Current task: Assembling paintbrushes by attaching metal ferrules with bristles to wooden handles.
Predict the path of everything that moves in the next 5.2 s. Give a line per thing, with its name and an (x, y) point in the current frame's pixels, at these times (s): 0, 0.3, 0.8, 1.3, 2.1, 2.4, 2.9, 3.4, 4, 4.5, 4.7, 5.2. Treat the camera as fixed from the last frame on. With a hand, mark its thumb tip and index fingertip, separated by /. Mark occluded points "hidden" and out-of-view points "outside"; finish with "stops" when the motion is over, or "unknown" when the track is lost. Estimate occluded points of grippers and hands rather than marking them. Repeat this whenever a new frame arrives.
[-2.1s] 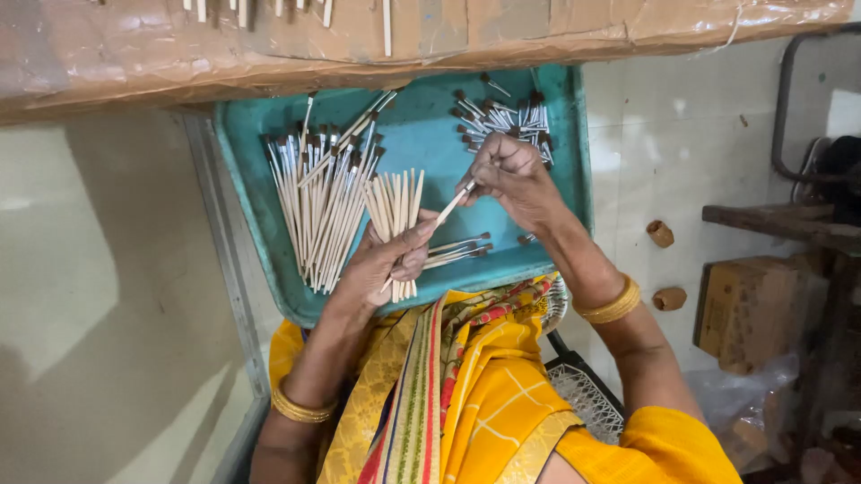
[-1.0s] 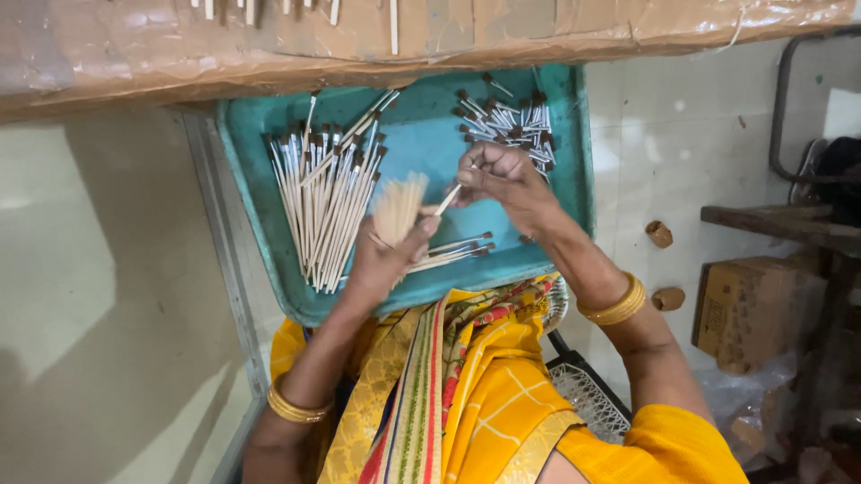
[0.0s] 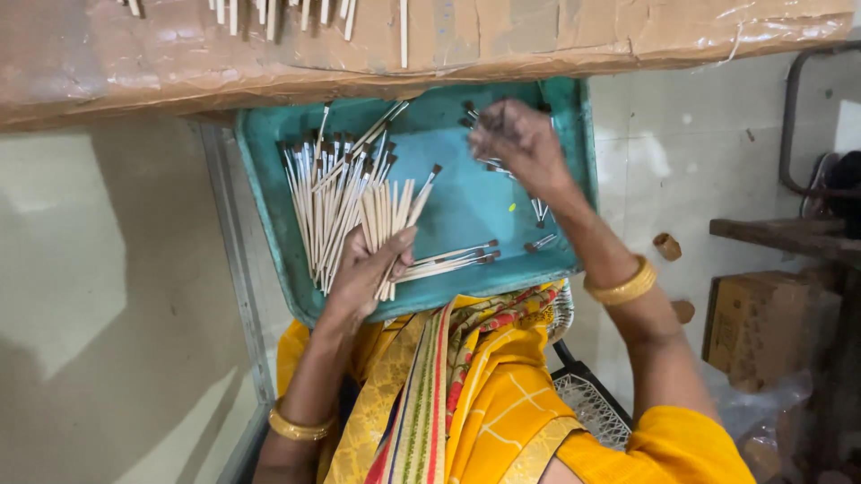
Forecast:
bundle of bare wooden handles: (387, 229) (399, 228) (405, 241) (393, 224) (407, 225) (414, 228) (412, 236) (378, 223) (391, 228) (402, 241) (383, 234) (387, 230)
metal ferrule with bristles: (478, 128) (475, 175) (482, 152) (462, 137) (462, 137) (462, 137) hidden hidden hidden hidden hidden hidden
metal ferrule with bristles: hidden hidden hidden (510, 121) (488, 179) (467, 195) (413, 212) hidden hidden hidden hidden hidden
metal ferrule with bristles: hidden hidden hidden hidden hidden hidden hidden hidden (477, 180) (448, 193) (435, 193) (435, 193)
left hand: (408, 233)/(412, 235) (426, 232)/(434, 216) (403, 245)/(408, 228) (424, 238)/(428, 218) (435, 235)/(446, 219) (440, 238)/(443, 226) (418, 253)/(424, 233) (400, 235)/(406, 217) (428, 238)/(436, 221) (397, 244)/(396, 235) (402, 238)/(400, 235) (416, 235)/(423, 213)
right hand: (478, 134)/(483, 128) (478, 162)/(481, 164) (480, 149)/(483, 141) (509, 129)/(509, 118) (496, 167)/(497, 169) (476, 182)/(477, 185) (456, 172)/(434, 163) (491, 109)/(493, 90) (485, 167)/(485, 170) (475, 168)/(475, 162) (494, 154)/(494, 128) (484, 144)/(487, 140)

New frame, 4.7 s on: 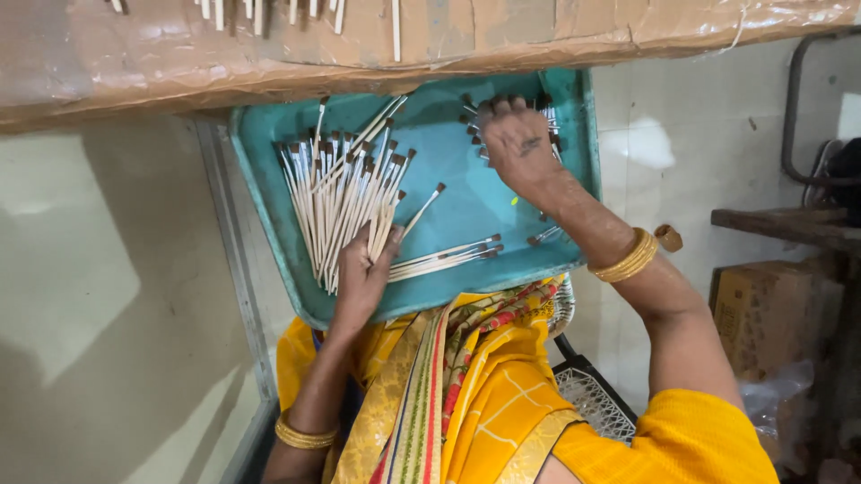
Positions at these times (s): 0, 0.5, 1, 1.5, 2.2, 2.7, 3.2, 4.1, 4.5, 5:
bundle of bare wooden handles: (379, 233) (382, 229) (392, 230) (387, 247) (360, 232) (383, 223) (424, 235) (381, 225) (415, 233) (361, 227)
metal ferrule with bristles: hidden (471, 150) (462, 189) (465, 201) hidden hidden hidden hidden hidden hidden
metal ferrule with bristles: hidden hidden hidden hidden hidden (470, 153) (453, 184) hidden hidden hidden
metal ferrule with bristles: hidden hidden hidden hidden hidden hidden hidden (453, 169) (453, 187) (437, 177)
left hand: (398, 236)/(397, 233) (412, 233)/(419, 211) (431, 238)/(433, 224) (425, 252)/(430, 233) (378, 244)/(380, 228) (409, 229)/(418, 210) (422, 238)/(424, 216) (412, 231)/(421, 207) (422, 238)/(425, 222) (377, 240)/(382, 228)
right hand: (489, 150)/(489, 124) (479, 141)/(481, 136) (469, 173)/(472, 176) (469, 191)/(476, 184) (471, 119)/(465, 101) (472, 150)/(471, 148) (450, 180)/(452, 184) (462, 151)/(464, 156) (455, 173)/(458, 178) (477, 93)/(470, 71)

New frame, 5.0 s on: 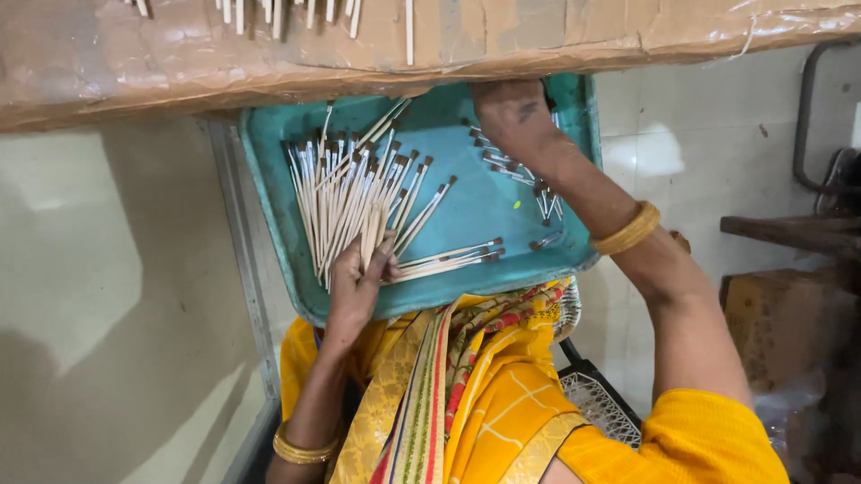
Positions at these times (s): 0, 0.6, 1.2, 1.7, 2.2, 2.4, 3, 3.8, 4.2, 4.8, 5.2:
bundle of bare wooden handles: (373, 234) (398, 231) (392, 235) (390, 232) (428, 246) (422, 247) (384, 229) (401, 240) (373, 225) (398, 227) (381, 227)
metal ferrule with bristles: hidden (478, 185) (457, 190) hidden hidden hidden hidden hidden hidden hidden hidden
metal ferrule with bristles: hidden hidden hidden (466, 178) (468, 202) hidden hidden hidden hidden hidden hidden
left hand: (387, 247)/(393, 235) (427, 241)/(435, 228) (394, 244)/(394, 226) (422, 235)/(434, 217) (432, 246)/(440, 236) (405, 251)/(413, 228) (413, 237)/(423, 217) (391, 246)/(395, 222) (386, 238)/(392, 226) (430, 230)/(438, 217) (391, 236)/(391, 216)
right hand: (489, 104)/(482, 82) (484, 170)/(484, 174) (487, 137)/(482, 123) (475, 161)/(476, 161) (470, 194)/(475, 198) (473, 193)/(475, 193) (464, 164)/(466, 162) (511, 135)/(493, 104) (515, 93)/(504, 64) (467, 174)/(470, 175) (504, 140)/(491, 115)

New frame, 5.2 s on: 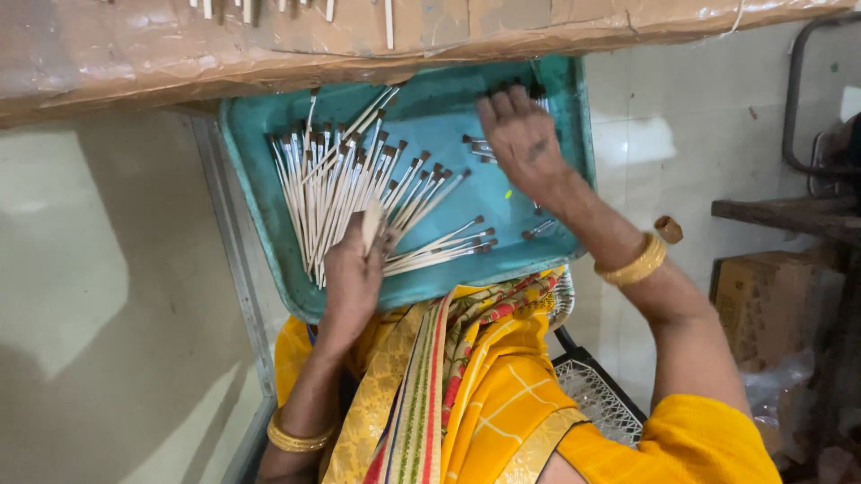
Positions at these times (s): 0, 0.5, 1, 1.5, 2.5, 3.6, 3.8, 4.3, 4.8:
bundle of bare wooden handles: (371, 226) (376, 223) (391, 226) (378, 221) (400, 229) (405, 207) (401, 210) (391, 226) (393, 232)
metal ferrule with bristles: hidden (454, 163) (457, 195) hidden hidden hidden hidden hidden hidden
metal ferrule with bristles: hidden hidden hidden (476, 134) (476, 173) hidden hidden hidden hidden
left hand: (382, 234)/(382, 214) (404, 230)/(424, 211) (425, 238)/(433, 225) (392, 237)/(397, 227) (423, 235)/(431, 221) (399, 232)/(405, 222) (408, 230)/(411, 214) (412, 235)/(427, 220) (392, 242)/(389, 218)
right hand: (495, 133)/(480, 108) (467, 152)/(467, 148) (459, 185)/(462, 185) (497, 157)/(485, 138) (477, 166)/(480, 167) (483, 122)/(475, 116) (499, 125)/(502, 120) (470, 157)/(466, 154) (449, 170)/(453, 175)

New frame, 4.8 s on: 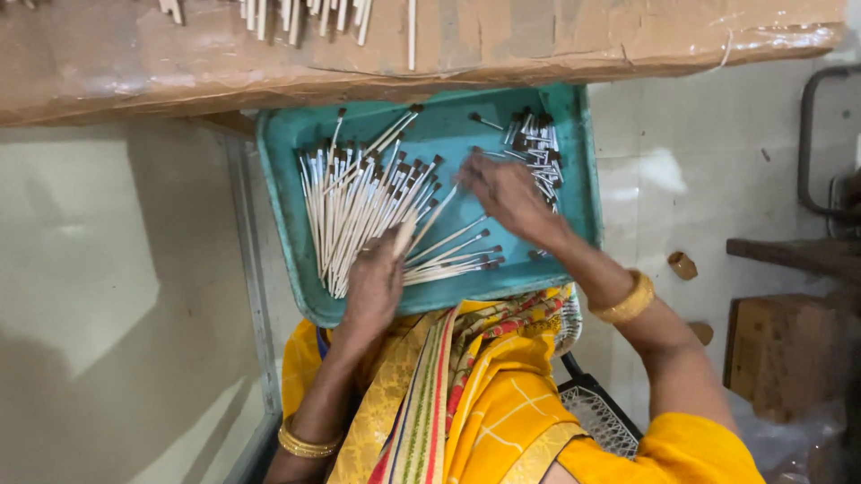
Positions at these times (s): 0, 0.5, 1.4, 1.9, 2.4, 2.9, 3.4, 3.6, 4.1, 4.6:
metal ferrule with bristles: hidden hidden hidden hidden hidden (486, 159) (460, 203) (460, 201) hidden hidden
left hand: (403, 246)/(402, 223) (409, 245)/(421, 227) (392, 256)/(402, 243) (415, 253)/(434, 244) (401, 255)/(406, 241) (415, 248)/(427, 226) (431, 245)/(439, 232) (415, 250)/(424, 235) (397, 248)/(398, 224) (402, 248)/(400, 223)
right hand: (461, 181)/(465, 187) (458, 168)/(460, 169) (494, 170)/(483, 153) (461, 187)/(462, 190) (461, 203)/(463, 199) (480, 164)/(486, 159) (457, 199)/(458, 201) (462, 201)/(456, 202) (506, 138)/(502, 133) (489, 143)/(478, 124)

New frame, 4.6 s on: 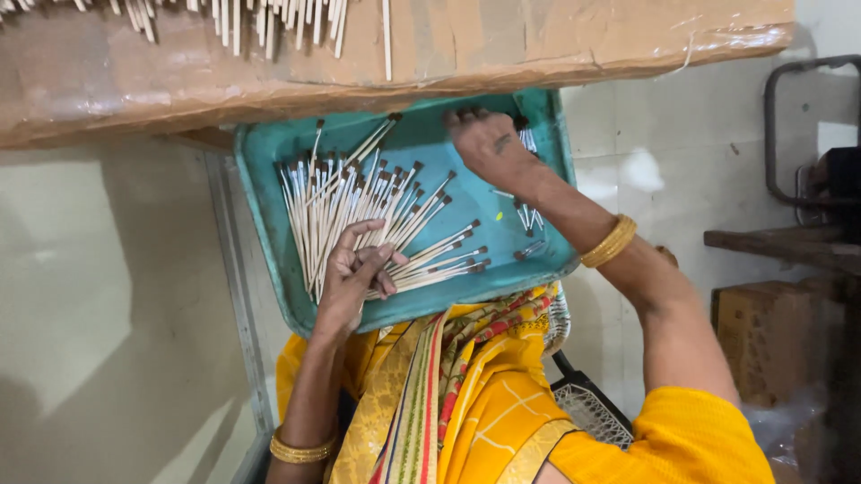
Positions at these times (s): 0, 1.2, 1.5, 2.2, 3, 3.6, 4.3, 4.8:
bundle of bare wooden handles: (386, 234) (418, 231) (417, 223) hidden hidden hidden hidden hidden
bunch of assembled paintbrushes: (350, 212) (350, 212) (350, 212) (346, 220) (368, 225) (341, 186) (402, 215) (411, 171)
left hand: (387, 249)/(384, 224) (408, 247)/(419, 227) (413, 244)/(417, 218) (301, 196)/(291, 186) (360, 209)/(297, 159) (349, 222)/(310, 151) (413, 236)/(369, 167) (421, 188)/(405, 162)
right hand: (469, 140)/(456, 122) (441, 184)/(444, 186) (434, 183)/(442, 187) (357, 178)/(346, 173) (464, 270)/(459, 236) (389, 215)/(385, 185) (381, 251)/(397, 167) (395, 234)/(401, 170)

